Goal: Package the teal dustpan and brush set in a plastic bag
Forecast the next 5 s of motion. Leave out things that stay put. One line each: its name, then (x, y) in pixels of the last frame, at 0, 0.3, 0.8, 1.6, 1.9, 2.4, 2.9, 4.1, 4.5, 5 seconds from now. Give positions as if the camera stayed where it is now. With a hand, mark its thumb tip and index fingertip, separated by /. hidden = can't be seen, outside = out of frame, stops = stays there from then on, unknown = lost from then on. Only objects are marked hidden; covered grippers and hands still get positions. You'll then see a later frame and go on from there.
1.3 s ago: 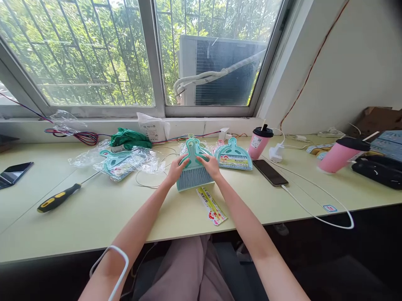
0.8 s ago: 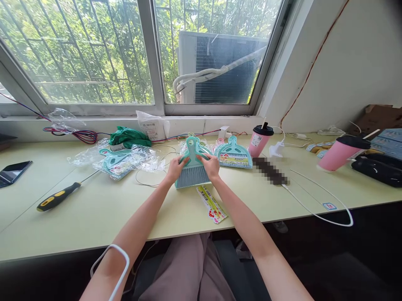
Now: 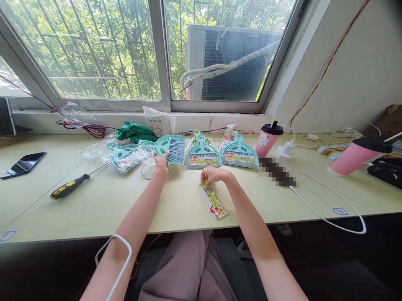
teal dustpan: (167, 149) (170, 149) (192, 155) (192, 152) (190, 151) (191, 150) (194, 150) (186, 157) (184, 162) (197, 151)
teal hand brush: (169, 148) (172, 149) (194, 155) (194, 152) (192, 151) (193, 150) (196, 149) (188, 157) (185, 162) (197, 150)
yellow printed label card: (214, 201) (203, 195) (199, 160) (199, 158) (197, 156) (199, 156) (201, 153) (193, 158) (189, 163) (200, 157)
clear plastic bag: (147, 156) (147, 156) (147, 156) (147, 156) (147, 156) (147, 156) (147, 156) (165, 141) (171, 141) (185, 136)
left hand: (169, 150)/(161, 146) (171, 152)/(163, 146) (193, 159)/(187, 149) unknown
right hand: (207, 190)/(203, 183) (199, 183)/(201, 179) (206, 151)/(209, 153) (209, 150)/(219, 144) (197, 154)/(199, 154) (199, 156)/(200, 155) (202, 154)/(203, 154) (195, 160)/(197, 160) (191, 164)/(193, 163) (199, 158)/(201, 157)

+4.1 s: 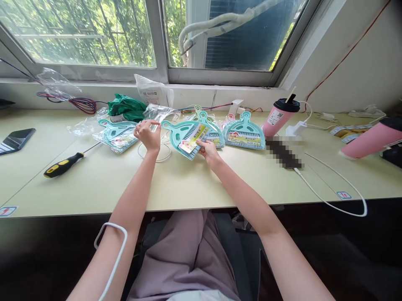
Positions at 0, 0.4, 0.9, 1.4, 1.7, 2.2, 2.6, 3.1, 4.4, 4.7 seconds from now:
teal dustpan: (185, 137) (182, 143) (197, 131) (202, 121) (199, 121) (205, 126) (201, 122) (215, 118) (176, 139) (166, 151)
teal hand brush: (187, 137) (183, 143) (197, 130) (203, 121) (200, 121) (205, 127) (202, 122) (216, 118) (179, 140) (169, 151)
yellow printed label card: (193, 138) (187, 144) (200, 137) (206, 131) (203, 132) (208, 136) (205, 132) (217, 127) (186, 147) (179, 158)
clear plastic bag: (157, 116) (164, 115) (179, 106) (211, 95) (206, 93) (209, 96) (212, 95) (231, 100) (179, 129) (144, 147)
left hand: (160, 126)/(160, 126) (166, 124)/(167, 125) (181, 126)/(182, 125) (189, 130)/(173, 112) (195, 133)/(189, 128) (200, 138)/(193, 134) (197, 135)/(190, 131) (204, 143)/(201, 148) unknown
right hand: (195, 141)/(197, 140) (191, 145)/(192, 144) (200, 138)/(202, 138) (206, 132)/(207, 131) (205, 132)/(206, 132) (223, 124)/(217, 125) (213, 127)/(212, 127) (225, 125)/(226, 125) (193, 136)/(195, 135) (183, 146)/(183, 143)

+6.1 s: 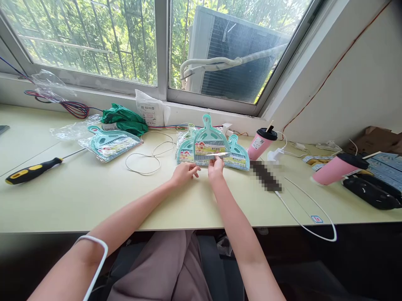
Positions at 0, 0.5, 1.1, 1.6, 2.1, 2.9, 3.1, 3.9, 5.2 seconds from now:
teal dustpan: (209, 143) (193, 144) (193, 147) (191, 147) (179, 143) (175, 147) (176, 144) (183, 151) (191, 139)
teal hand brush: (209, 142) (194, 144) (193, 146) (191, 147) (180, 142) (175, 147) (177, 145) (183, 150) (191, 139)
yellow printed label card: (210, 150) (196, 153) (197, 155) (194, 156) (183, 148) (176, 155) (178, 152) (184, 157) (190, 147)
clear plastic bag: (209, 144) (194, 147) (194, 149) (192, 152) (180, 148) (174, 150) (177, 148) (183, 152) (191, 142)
left hand: (201, 168)/(201, 174) (188, 150)/(189, 150) (190, 155)/(187, 151) (188, 155)/(185, 152) (176, 149)/(172, 146) (168, 153)/(166, 151) (171, 152)/(170, 150) (179, 159)/(179, 151) (172, 143)/(172, 139)
right hand: (216, 152)/(218, 150) (202, 152)/(204, 148) (203, 152)/(204, 150) (202, 153)/(201, 152) (202, 150)/(200, 151) (193, 151)/(194, 154) (196, 148)/(197, 151) (197, 154)/(197, 150) (203, 149)/(203, 149)

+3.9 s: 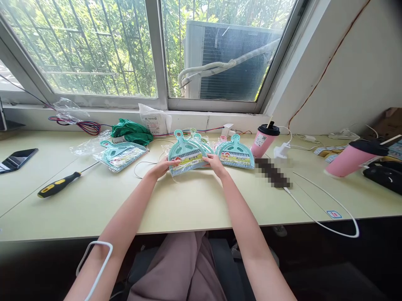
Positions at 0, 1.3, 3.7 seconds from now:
teal dustpan: (185, 155) (192, 143) (191, 149)
teal hand brush: (186, 154) (192, 142) (192, 148)
yellow printed label card: (187, 161) (192, 151) (193, 156)
clear plastic bag: (186, 156) (192, 146) (192, 151)
left hand: (182, 162)/(182, 155) (174, 148)/(174, 145) (186, 158)/(184, 153)
right hand: (199, 156)/(200, 153) (204, 151)/(204, 151) (214, 145)/(206, 150)

